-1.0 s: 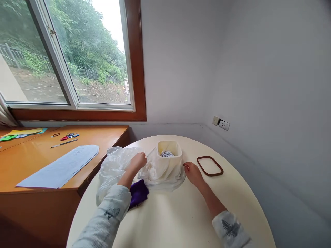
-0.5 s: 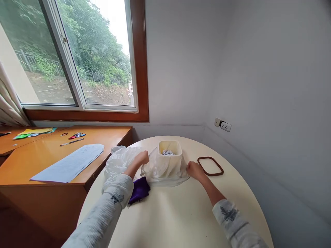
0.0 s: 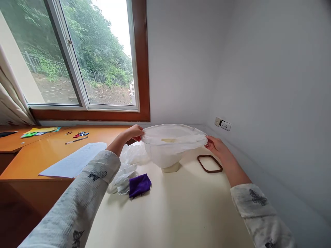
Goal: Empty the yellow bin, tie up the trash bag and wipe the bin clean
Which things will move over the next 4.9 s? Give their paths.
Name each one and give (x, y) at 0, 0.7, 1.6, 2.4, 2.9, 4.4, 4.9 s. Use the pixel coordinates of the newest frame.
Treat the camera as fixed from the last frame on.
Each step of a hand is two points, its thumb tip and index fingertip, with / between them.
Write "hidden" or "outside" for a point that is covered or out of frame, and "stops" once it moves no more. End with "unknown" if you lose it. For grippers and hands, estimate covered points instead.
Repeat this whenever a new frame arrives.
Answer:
white trash bag with paper scraps: (172, 143) (171, 139) (168, 139) (166, 133) (168, 132) (174, 154) (164, 181)
left hand: (146, 136)/(145, 135) (143, 125)/(142, 120) (155, 117)/(155, 114) (174, 101)/(174, 106) (180, 102)/(181, 104) (179, 162)/(177, 149) unknown
right hand: (206, 137)/(206, 137) (210, 127)/(210, 123) (192, 122)/(191, 121) (171, 108)/(171, 110) unknown

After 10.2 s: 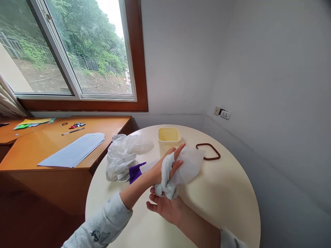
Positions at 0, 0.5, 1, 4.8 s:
white trash bag with paper scraps: (175, 171) (171, 170) (166, 175) (173, 165)
left hand: (182, 161)/(183, 144) (173, 161)/(179, 155) (170, 162)/(178, 160) (173, 161)/(176, 158)
right hand: (160, 185)/(159, 187) (196, 179)/(186, 170) (171, 173)/(172, 155) (181, 147)/(173, 154)

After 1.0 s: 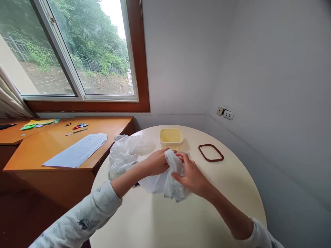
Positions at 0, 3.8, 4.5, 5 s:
white trash bag with paper scraps: (168, 178) (175, 167) (177, 167) (177, 177)
left hand: (172, 164)/(180, 162) (175, 163)/(178, 159) (176, 168)/(179, 172) (177, 173)/(179, 176)
right hand: (173, 176)/(174, 157) (183, 148)/(175, 156) (210, 138)/(215, 137) (183, 173)/(176, 162)

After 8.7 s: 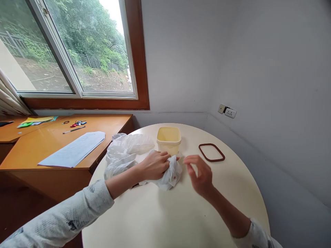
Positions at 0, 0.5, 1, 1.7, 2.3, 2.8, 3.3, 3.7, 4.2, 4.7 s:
white trash bag with paper scraps: (169, 176) (174, 187) (175, 180) (182, 184) (179, 181) (177, 186) (182, 185) (201, 126) (188, 130) (188, 130)
left hand: (169, 168)/(169, 168) (171, 182)/(167, 184) (173, 185)/(180, 166) (181, 168)/(181, 162) (178, 168)/(178, 169) (176, 158)/(180, 167) (178, 172)/(182, 166) (170, 170)/(173, 169) (169, 175)/(174, 174) (165, 171)/(169, 172)
right hand: (188, 166)/(183, 165) (159, 157)/(158, 165) (174, 154)/(172, 158) (175, 161)/(174, 159) (183, 165)/(184, 169) (179, 171)/(175, 163) (185, 164)/(188, 169) (204, 110)/(205, 112) (190, 127)/(190, 126) (193, 120)/(191, 115)

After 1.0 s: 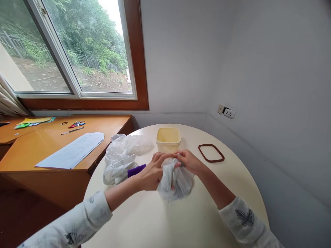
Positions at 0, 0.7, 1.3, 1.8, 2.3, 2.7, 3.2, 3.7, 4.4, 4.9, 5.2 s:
white trash bag with paper scraps: (175, 181) (182, 186) (179, 182) (177, 187) (182, 187) (202, 128) (188, 131) stops
purple cloth: (136, 171) (136, 171) (136, 171) (136, 171) (136, 171) (136, 171) (136, 171) (136, 171) (136, 171) (146, 175) (150, 173)
left hand: (173, 187)/(180, 167) (181, 169)/(181, 162) (178, 169)/(177, 170) (176, 158)/(180, 168) (177, 174)/(182, 167) (170, 172)/(173, 170) (168, 176)/(174, 175) (165, 172)/(169, 173) (138, 159)/(140, 159) (141, 173)/(150, 165) (149, 167)/(153, 162)
right hand: (174, 155)/(172, 159) (175, 162)/(174, 160) (183, 166)/(184, 170) (179, 173)/(175, 164) (185, 165)/(187, 170) (204, 110)/(205, 112) (189, 127)/(189, 126) (193, 121)/(190, 115) (173, 160)/(185, 143) (173, 160)/(184, 143) (174, 151)/(178, 138)

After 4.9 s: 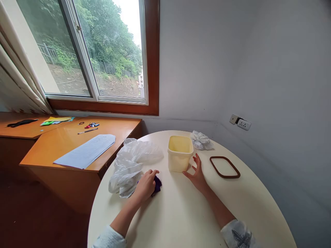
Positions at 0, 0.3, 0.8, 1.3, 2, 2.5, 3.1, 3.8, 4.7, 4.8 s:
small yellow bin: (180, 153) (180, 153) (180, 153) (180, 153) (181, 163) (184, 167) (187, 167) stops
purple cloth: (156, 185) (162, 183) (182, 194) (184, 142) (175, 164) (179, 169) (184, 154) (177, 161) (178, 171) (179, 173)
left hand: (151, 181)/(160, 173) (160, 176)/(164, 171) (171, 181)/(169, 173) (161, 171)/(163, 173) (168, 156)/(165, 142) (181, 151)/(184, 151) (184, 149)/(186, 150) (183, 152)/(185, 152) (185, 150)/(188, 152) (186, 149)/(188, 151)
right hand: (185, 171)/(197, 154) (188, 163)/(193, 149) (184, 185)/(181, 182) (190, 148)/(185, 141) (187, 181)/(180, 181) (185, 178)/(180, 177) (176, 165)/(177, 160) (172, 167)/(172, 165) unknown

